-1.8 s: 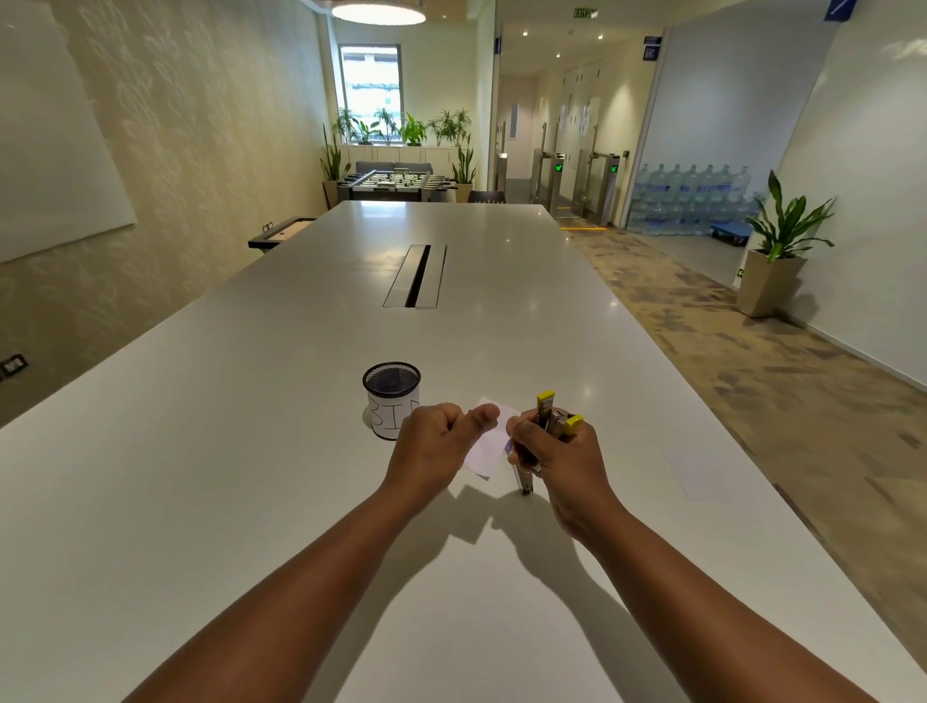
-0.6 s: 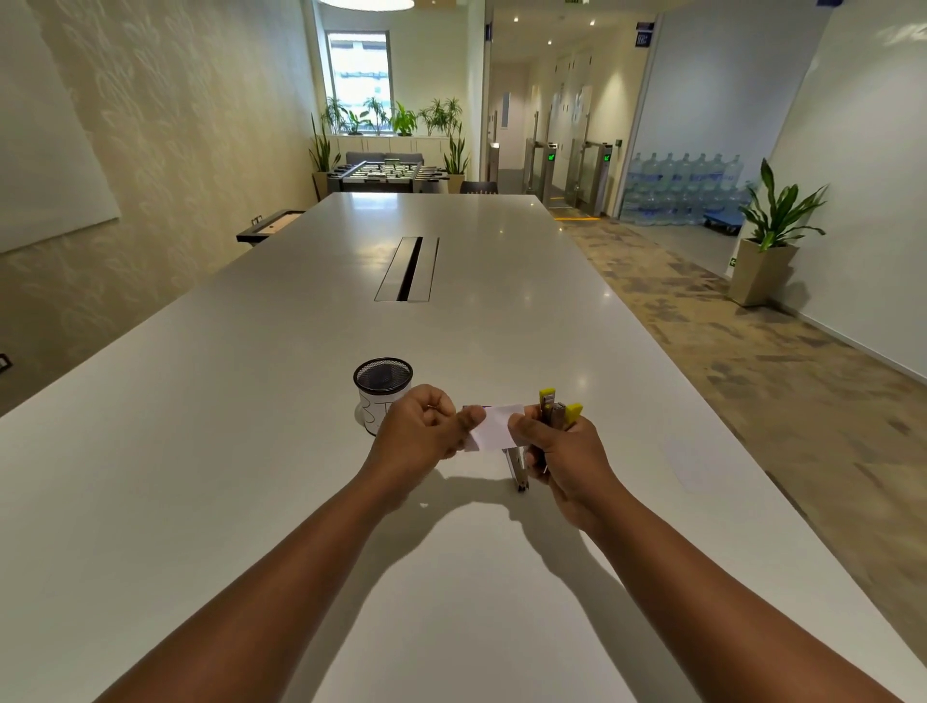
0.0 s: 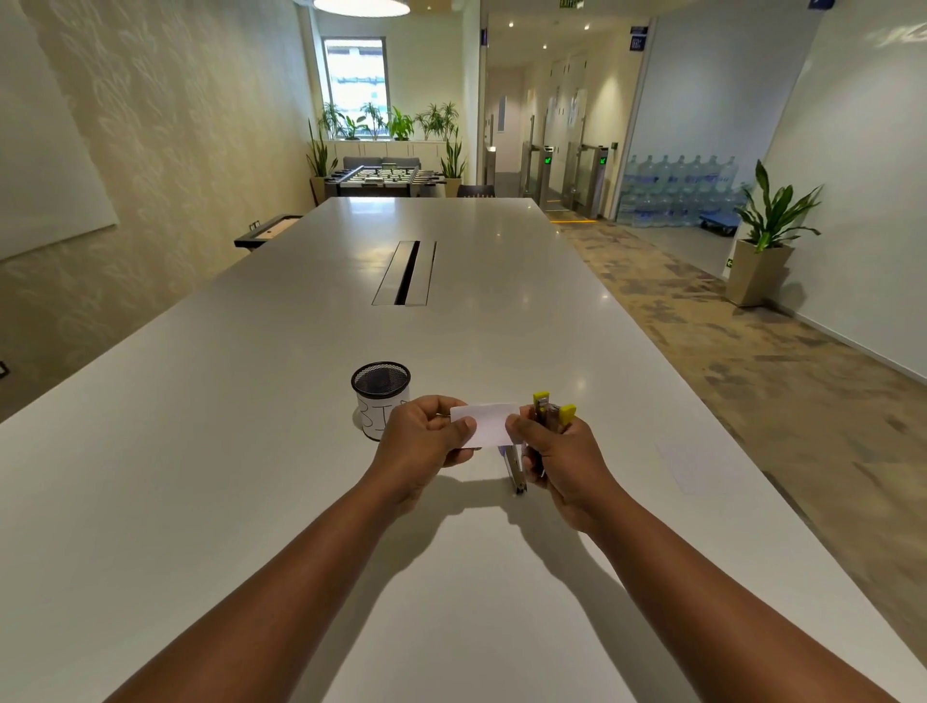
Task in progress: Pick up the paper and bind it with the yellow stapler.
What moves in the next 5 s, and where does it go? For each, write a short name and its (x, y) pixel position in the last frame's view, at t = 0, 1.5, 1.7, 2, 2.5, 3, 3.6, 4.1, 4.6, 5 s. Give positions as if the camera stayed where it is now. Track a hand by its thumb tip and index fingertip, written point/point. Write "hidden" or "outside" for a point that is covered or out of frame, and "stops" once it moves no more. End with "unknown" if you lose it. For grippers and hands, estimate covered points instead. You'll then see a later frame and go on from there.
small white folded paper: (487, 426) (484, 413) (478, 413) (465, 412) (468, 418) (475, 413) (485, 390) (499, 373) (500, 363) (498, 356)
yellow stapler: (549, 423) (496, 457) (493, 454) (553, 440) (561, 453) (565, 462) (570, 476) stops
left hand: (469, 424)/(466, 414) (469, 422)/(467, 411) (462, 420)/(459, 408) (450, 423)/(448, 411) (456, 429)/(453, 418) (460, 420)/(456, 401) (465, 387)/(467, 375) (472, 377)/(487, 364) (479, 368)/(492, 361) (486, 354)/(487, 355)
right hand: (512, 417)/(511, 429) (478, 419)/(474, 420) (479, 416)/(475, 417) (537, 425)/(542, 424) (556, 442)/(580, 459) (504, 435)/(507, 394) (518, 380)/(507, 372) (525, 376)/(513, 359) (526, 376)/(512, 363) (520, 376)/(505, 366)

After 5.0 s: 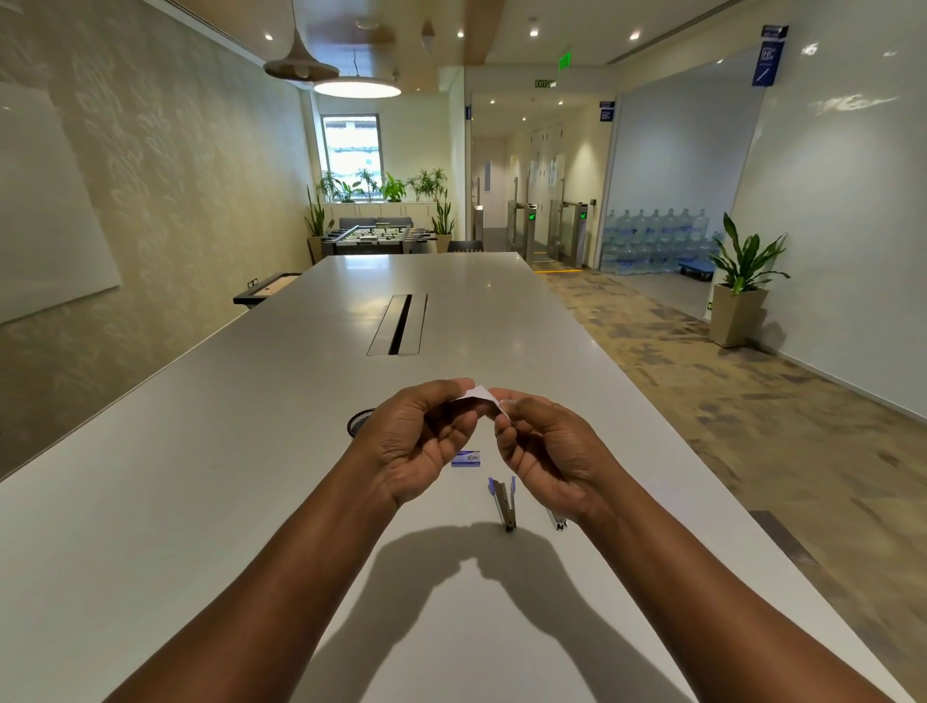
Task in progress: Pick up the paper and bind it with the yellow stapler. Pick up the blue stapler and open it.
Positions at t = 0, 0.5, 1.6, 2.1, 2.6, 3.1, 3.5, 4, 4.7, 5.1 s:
small white folded paper: (479, 396) (478, 394) (483, 410) (485, 412) (473, 415) (443, 438) (405, 402) (383, 420) hidden hidden
left hand: (468, 394)/(469, 395) (462, 394)/(467, 392) (476, 411)/(469, 403) (476, 414)/(464, 406) (463, 427)/(453, 405) (420, 467)/(411, 448) (341, 497)/(356, 486) (339, 496)/(351, 481) (411, 498)/(424, 492) (481, 508)/(475, 473)
right hand: (499, 413)/(485, 405) (498, 411)/(486, 399) (494, 415)/(487, 398) (495, 416)/(489, 396) (490, 424)/(498, 386) (473, 436)/(473, 426) (431, 400)/(416, 396) (402, 420)/(387, 418) (497, 479)/(505, 466) (497, 509)/(512, 508)

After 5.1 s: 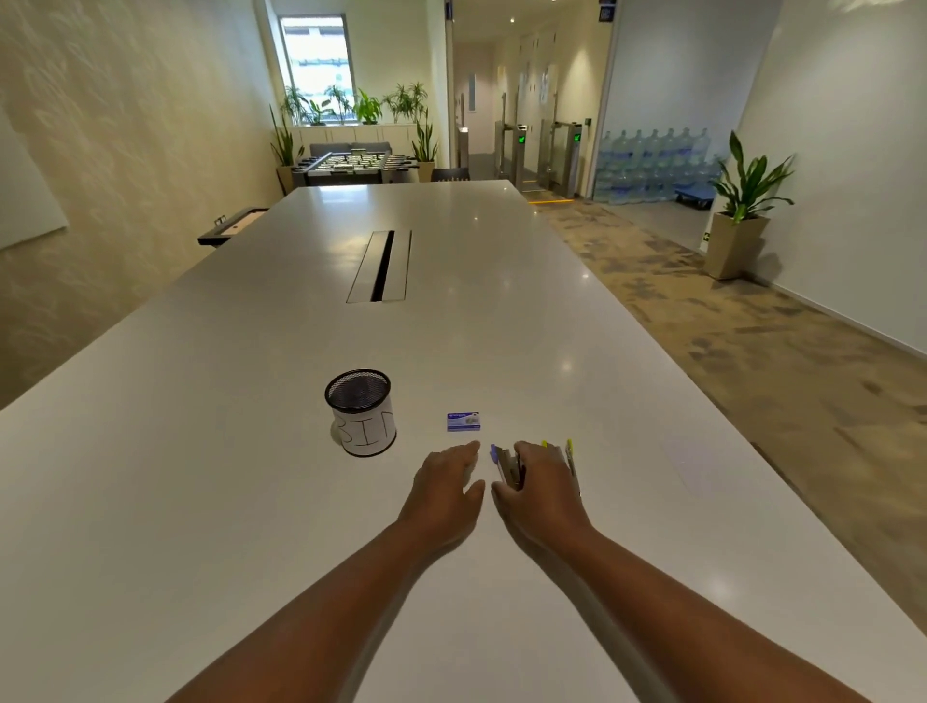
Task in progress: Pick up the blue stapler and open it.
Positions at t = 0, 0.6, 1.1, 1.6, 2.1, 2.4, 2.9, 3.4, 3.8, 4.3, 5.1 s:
blue stapler: (508, 467) (499, 464) (503, 479) (483, 477) (493, 491) (491, 495) (489, 511) stops
left hand: (483, 480)/(474, 440) (476, 460)/(480, 438) (474, 449)/(476, 475) (444, 447)/(463, 438) (456, 450)/(469, 452) (455, 455)/(467, 456) (472, 458)/(471, 425) (473, 461)/(479, 432) (473, 457)/(483, 447) (472, 459)/(484, 462) (462, 459)/(465, 433)
right hand: (502, 482)/(520, 483) (486, 466)/(487, 473) (518, 443)/(519, 466) (499, 477)/(505, 484) (507, 510)/(514, 522) (501, 512)/(513, 529) (491, 510)/(484, 445) (487, 513)/(480, 446) (491, 514)/(484, 474) (485, 509)/(486, 470) (506, 479)/(497, 455)

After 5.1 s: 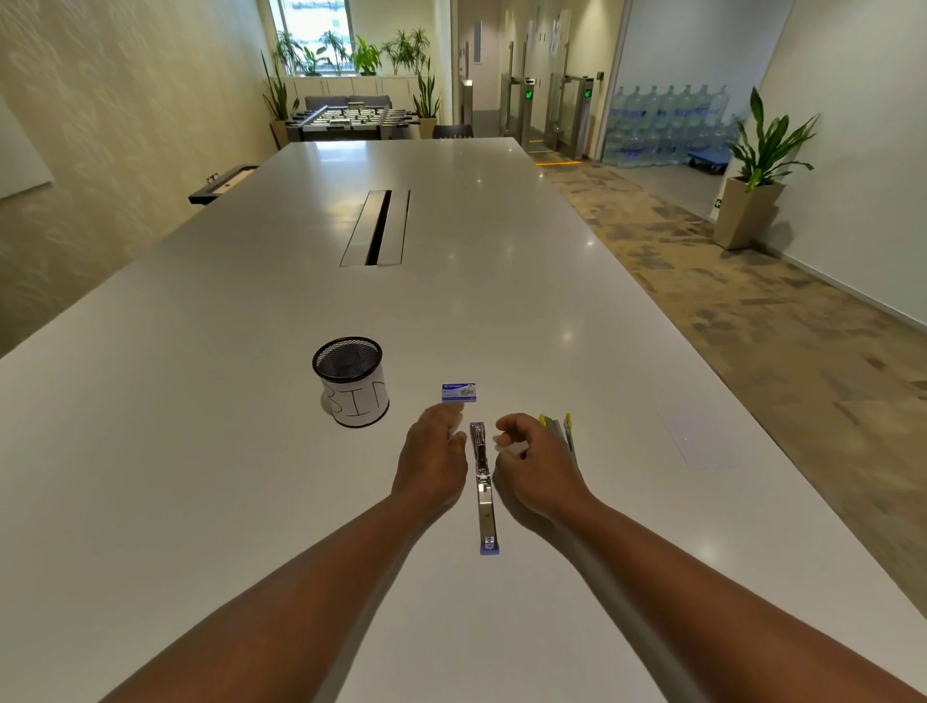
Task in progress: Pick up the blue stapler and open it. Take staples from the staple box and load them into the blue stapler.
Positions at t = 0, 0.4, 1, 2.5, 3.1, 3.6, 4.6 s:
left hand: (457, 432)/(460, 405) (455, 402)/(446, 371) (467, 398)/(468, 389) (465, 399)/(467, 389) (465, 398)/(468, 389) (467, 396)/(469, 387) (468, 399)/(463, 376)
right hand: (502, 454)/(493, 429) (492, 400)/(487, 384) (476, 405)/(472, 391) (485, 392)/(491, 397) (489, 388)/(492, 383) (479, 392)/(487, 387) (483, 409)/(485, 399)

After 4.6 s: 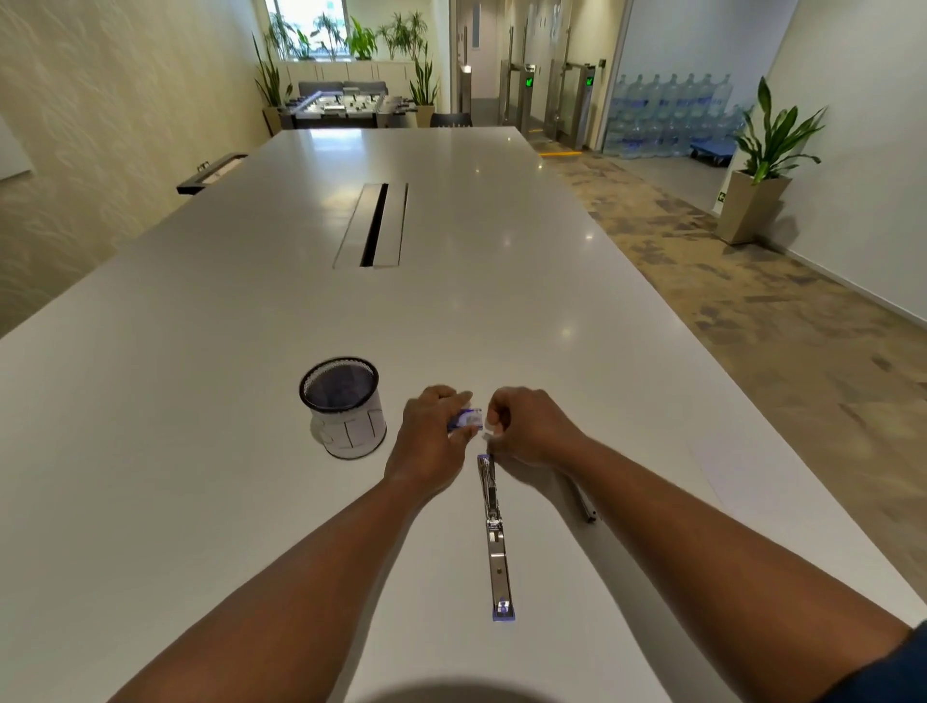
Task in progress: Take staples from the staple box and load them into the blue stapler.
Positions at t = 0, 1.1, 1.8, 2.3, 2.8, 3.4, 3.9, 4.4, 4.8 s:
strip of staples: (488, 433) (474, 443) (489, 468) (491, 469) (493, 469) (493, 466) (493, 466) (490, 470) (486, 456)
left hand: (474, 425)/(468, 398) (472, 455)/(481, 446) (485, 466)/(497, 470) (483, 465)/(495, 469) (486, 465)/(496, 469) (484, 460)/(498, 465) (484, 458)/(497, 463) (485, 464)/(497, 469) (486, 476)/(495, 449)
right hand: (491, 437)/(493, 426) (484, 518)/(503, 512) stops

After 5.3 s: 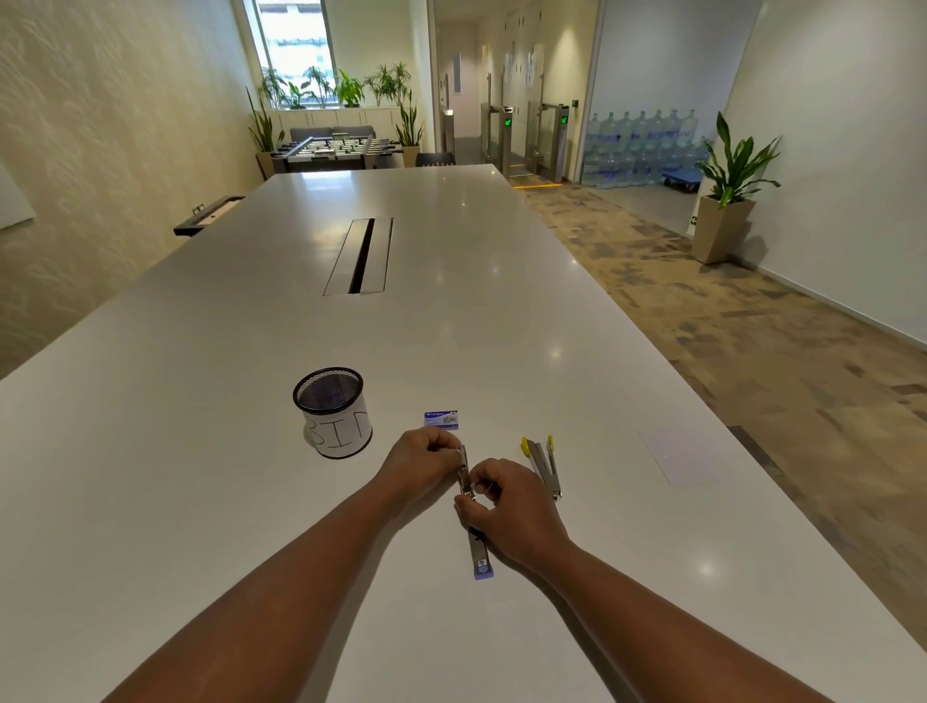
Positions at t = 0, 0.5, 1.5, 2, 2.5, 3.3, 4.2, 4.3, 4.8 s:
blue stapler: (472, 512) (473, 512) (472, 510) (479, 502) (452, 492) (451, 482) (455, 491) (456, 493) (460, 499)
left hand: (455, 458)/(462, 455) (456, 463)/(458, 460) (462, 461)/(459, 451) (465, 458)/(464, 456) (423, 452)/(416, 435) (423, 456)/(414, 443) (437, 464)/(441, 480) (441, 455)/(440, 484) (442, 453)/(447, 491)
right hand: (460, 498)/(471, 493) (460, 498)/(465, 469) (456, 509)/(463, 449) (470, 504)/(471, 456) (470, 518)/(466, 471) (464, 496)/(469, 449) (441, 508)/(462, 504) (441, 508)/(466, 506) (446, 505)/(467, 510)

